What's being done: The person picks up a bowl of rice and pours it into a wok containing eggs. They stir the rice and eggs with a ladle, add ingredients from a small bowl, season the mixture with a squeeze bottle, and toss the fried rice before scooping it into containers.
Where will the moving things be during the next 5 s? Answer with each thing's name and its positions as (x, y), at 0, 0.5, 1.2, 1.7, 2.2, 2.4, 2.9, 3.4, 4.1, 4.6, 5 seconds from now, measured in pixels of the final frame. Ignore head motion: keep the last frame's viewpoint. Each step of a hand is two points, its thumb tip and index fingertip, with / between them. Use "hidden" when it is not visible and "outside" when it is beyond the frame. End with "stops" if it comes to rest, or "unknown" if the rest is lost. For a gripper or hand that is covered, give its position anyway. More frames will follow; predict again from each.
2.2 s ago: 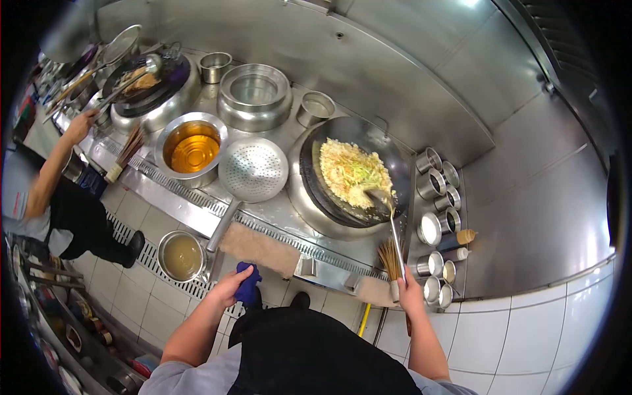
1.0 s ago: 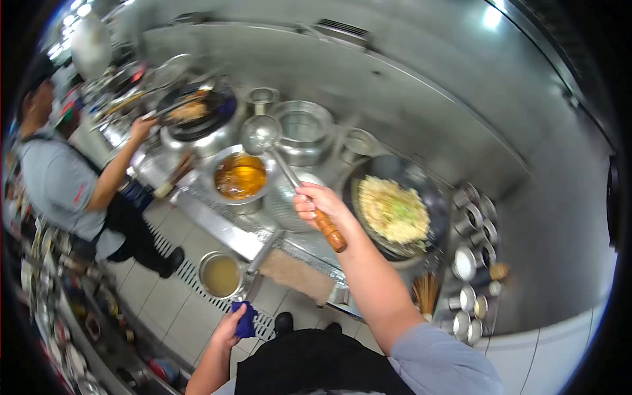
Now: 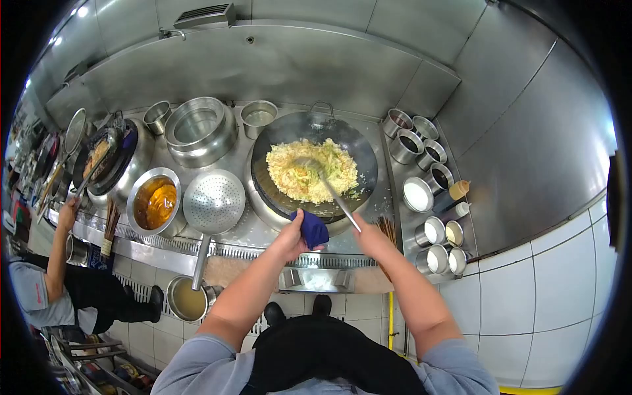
black wok: (315, 166) (313, 183) (311, 179) (309, 167) (310, 162) (311, 162) (314, 165) (316, 160) (313, 183) (312, 178) (310, 165)
steel ladle with wooden handle: (340, 201) (368, 250) (356, 236) (361, 243) (339, 202) (362, 175) (322, 174) (377, 211) (374, 229) (357, 228) (357, 156)
blue cloth: (313, 229) (316, 256) (302, 242) (301, 221) (301, 221) (300, 221) (296, 222) (298, 220) (306, 251) (302, 246) (299, 235)
egg fried rice: (312, 171) (311, 193) (307, 188) (306, 173) (307, 173) (311, 172) (309, 173) (312, 177) (314, 174) (309, 169) (307, 169)
left hand: (300, 210)/(318, 219) (312, 238)/(313, 232) (301, 229)/(304, 228) (300, 207)/(300, 211) (299, 206)/(303, 208) (299, 208)/(299, 209) (296, 209)/(296, 212) (299, 207)/(298, 210) (306, 241)/(306, 240) (304, 233)/(304, 231) (298, 212)/(305, 226)
right hand: (354, 230)/(354, 211) (406, 287)/(402, 264) (383, 266)/(380, 246) (385, 279)/(387, 260) (341, 209)/(342, 203) (361, 188)/(368, 179) (330, 193)/(330, 183) (393, 244)/(395, 225) (403, 268)/(403, 245) (371, 259)/(366, 243) (366, 117)/(375, 133)

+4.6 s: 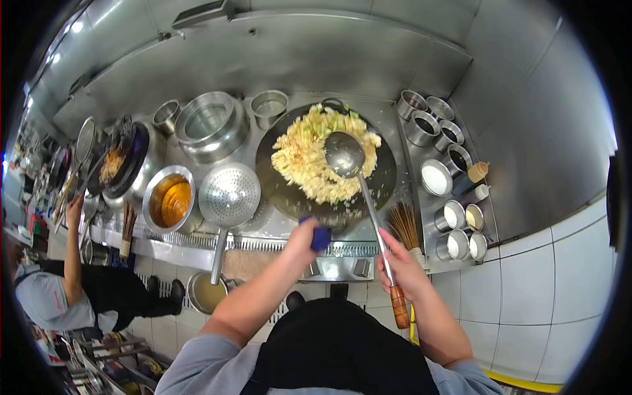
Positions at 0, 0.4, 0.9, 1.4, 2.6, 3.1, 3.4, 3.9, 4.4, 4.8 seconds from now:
black wok: (326, 166) (324, 152) (324, 152) (324, 152) (332, 153) (332, 151) (330, 152) (326, 151) (323, 152) (325, 163)
steel ladle with wooden handle: (373, 215) (369, 140) (341, 112) (329, 137) (391, 138) (382, 110) (364, 109) (369, 101) (355, 111) (347, 134)
blue cloth: (319, 236) (315, 225) (295, 257) (290, 274) (322, 219) (321, 217) (321, 217) (319, 217) (317, 215) (322, 226)
egg fried rice: (322, 156) (314, 154) (307, 151) (290, 154) (333, 154) (332, 154) (328, 154) (324, 155) (322, 149) (322, 183)
left hand: (320, 222)/(320, 220) (313, 201)/(321, 215) (297, 242)/(304, 249) (294, 262)/(300, 266) (319, 197)/(322, 206) (318, 196)/(320, 206) (318, 202)/(319, 206) (316, 200)/(319, 207) (318, 198)/(319, 202) (322, 213)/(321, 214)
right hand: (388, 248)/(383, 231) (375, 99)/(386, 115) (328, 60)/(341, 72) (333, 82)/(344, 98) (420, 103)/(419, 112) (384, 56)/(393, 67) (364, 60)/(372, 68) (389, 59)/(392, 69) (353, 46)/(362, 56) (349, 72)/(355, 82)

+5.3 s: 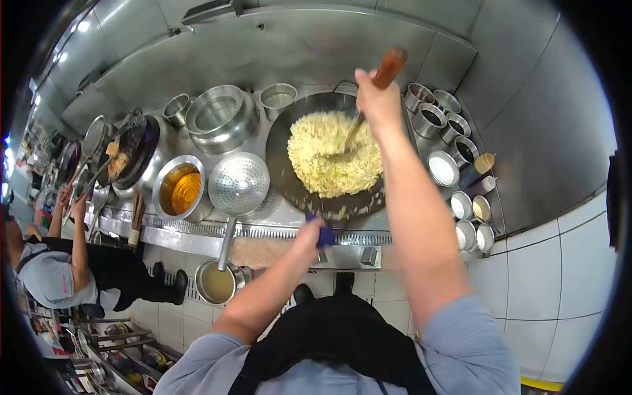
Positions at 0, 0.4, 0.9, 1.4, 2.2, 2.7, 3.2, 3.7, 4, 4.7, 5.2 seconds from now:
black wok: (332, 158) (331, 161) (336, 169) (335, 152) (336, 145) (324, 130) (324, 130) (324, 130) (324, 130) (334, 129) (338, 128)
steel ladle with wooden handle: (359, 120) (361, 108) (380, 86) (377, 109) (397, 63) (361, 108) (356, 88) (337, 101) (347, 115) (376, 114) (386, 95)
blue cloth: (324, 234) (322, 243) (322, 262) (329, 224) (332, 215) (328, 241) (321, 246) (320, 246) (322, 243) (341, 199) (336, 198)
egg fried rice: (334, 154) (333, 151) (340, 154) (335, 157) (336, 132) (322, 134) (319, 130) (324, 135) (324, 133) (331, 132) (333, 130)
left hand: (323, 222)/(323, 221) (320, 229)/(321, 229) (323, 240)/(324, 237) (324, 206)/(324, 206) (330, 202)/(330, 202) (334, 227)/(336, 233) (324, 232)/(329, 235) (325, 231)/(328, 235) (327, 227)/(329, 230) (336, 186)/(334, 185) (331, 186)/(331, 184)
right hand: (357, 74)/(366, 88) (361, 62)/(374, 76) (381, 20)/(395, 35) (372, 32)/(382, 42) outside (361, 60)/(371, 65) (357, 43)/(367, 52) (327, 57)/(337, 64) (347, 75)/(356, 80) (398, 78)/(401, 88) (392, 37)/(400, 44)

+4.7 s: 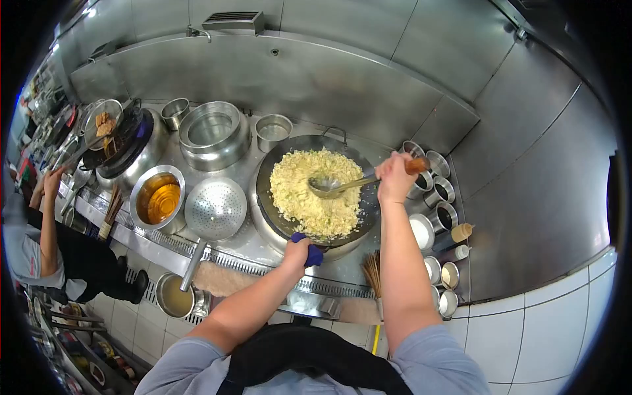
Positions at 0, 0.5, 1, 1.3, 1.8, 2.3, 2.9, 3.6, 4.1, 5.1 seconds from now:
black wok: (318, 190) (322, 189) (323, 188) (322, 188) (308, 212) (307, 216) (310, 215) (309, 206) (310, 209) (315, 191)
steel ladle with wooden handle: (363, 182) (378, 165) (374, 143) (364, 173) (352, 178) (361, 190) (346, 184) (340, 200) (346, 171) (328, 177)
blue cloth: (311, 253) (307, 251) (306, 250) (303, 250) (300, 297) (296, 287) (285, 285) (295, 263) (287, 282) (288, 288)
egg fried rice: (315, 192) (318, 191) (319, 191) (318, 191) (312, 202) (308, 218) (312, 215) (310, 220) (314, 205) (305, 192)
left hand: (309, 239)/(307, 238) (304, 238)/(304, 236) (303, 238)/(303, 236) (303, 237)/(303, 238) (302, 273)/(303, 267) (295, 268)/(295, 269) (286, 272)/(286, 271) (294, 249)/(295, 249) (287, 271)/(287, 269) (294, 274)/(295, 276)
right hand: (394, 149)/(395, 160) (400, 107)/(406, 116) (413, 110)/(412, 120) (384, 111)/(394, 126) (372, 122)/(378, 131) (386, 118)/(393, 134) (353, 138)/(359, 150) (350, 144)/(355, 157) (363, 113)/(369, 122) (341, 147)/(346, 157)

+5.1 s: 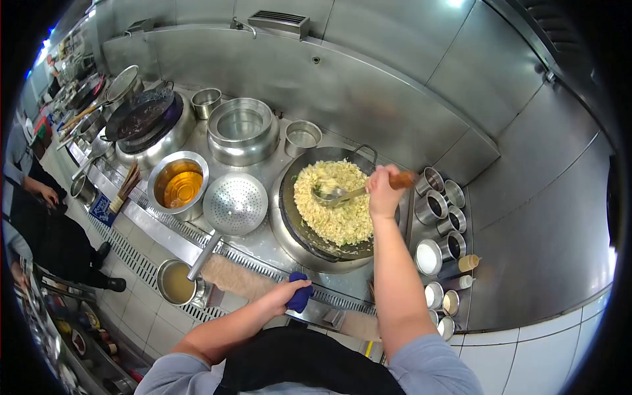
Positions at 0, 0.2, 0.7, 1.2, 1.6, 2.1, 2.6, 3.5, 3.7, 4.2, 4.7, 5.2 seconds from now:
black wok: (342, 202) (342, 202) (342, 202) (342, 202) (343, 201) (337, 199) (344, 200) (341, 200) (341, 199) (343, 200) (335, 215) (338, 219)
steel ladle with wooden handle: (359, 192) (379, 177) (354, 194) (407, 198) (418, 200) (377, 192) (393, 187) (384, 161) (380, 164) (393, 168) (378, 197) (367, 213)
blue cloth: (299, 293) (297, 292) (300, 291) (309, 270) (323, 262) (321, 260) (318, 259) (315, 259) (314, 258) (313, 259) (313, 284) (309, 272)
egg fried rice: (336, 202) (342, 202) (337, 203) (350, 198) (345, 201) (344, 199) (344, 200) (349, 201) (350, 200) (344, 206) (334, 226) (336, 226)
left hand: (308, 281)/(307, 283) (307, 279)/(307, 280) (308, 278)/(307, 279) (305, 247)/(317, 260) (323, 245)/(321, 245) (321, 245)/(320, 242) (318, 244)/(319, 242) (318, 242)/(315, 247) (318, 241)/(315, 245) (313, 245)/(315, 254) (316, 269)/(314, 269) (313, 260)/(312, 259)
right hand: (377, 166)/(379, 176) (397, 122)/(405, 137) (359, 159)/(365, 170) (431, 147)/(437, 163) (455, 156)/(457, 170) (402, 156)/(407, 172) (419, 144)/(422, 155) (413, 126)/(414, 138) (379, 113)/(389, 123) (420, 136)/(420, 145) (404, 139)/(406, 146) (379, 167)/(382, 179)

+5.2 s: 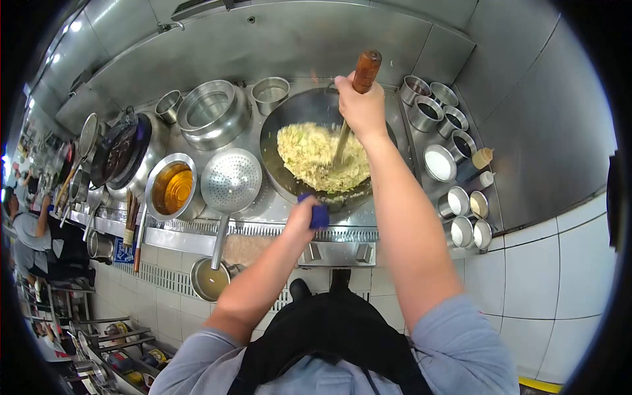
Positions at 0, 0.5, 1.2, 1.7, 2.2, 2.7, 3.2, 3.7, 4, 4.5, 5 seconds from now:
black wok: (326, 150) (322, 166) (319, 150) (321, 156) (319, 172) (320, 156) (317, 134) stops
steel ladle with wooden handle: (346, 130) (355, 110) (343, 143) (347, 113) (357, 95) (376, 77) (351, 119) (341, 99) (332, 107) (335, 79) (330, 112)
blue cloth: (318, 214) (311, 249) (316, 214) (310, 236) (310, 260) (319, 240) (321, 234) (319, 236) (319, 239) (312, 235) (317, 225)
egg fried rice: (323, 157) (326, 153) (321, 167) (324, 155) (328, 149) (319, 139) (309, 138) (303, 130) (305, 132) (309, 133) (311, 134)
left hand: (318, 201)/(317, 201) (311, 237)/(310, 236) (314, 201)/(315, 200) (309, 223)/(309, 221) (310, 246)/(311, 245) (317, 227)/(317, 222) (321, 210)/(327, 223) (323, 222)/(323, 222) (323, 224)/(323, 224) (314, 216)/(315, 218) (310, 203)/(318, 211)
right hand: (338, 80)/(346, 90) (350, 62)/(361, 74) (336, 96)/(343, 109) (338, 66)/(348, 79) (357, 23)/(368, 38) outside (372, 80)/(379, 87) (339, 49)/(349, 54) (330, 61)/(342, 65) (344, 33)/(352, 42) (321, 78)/(332, 85)

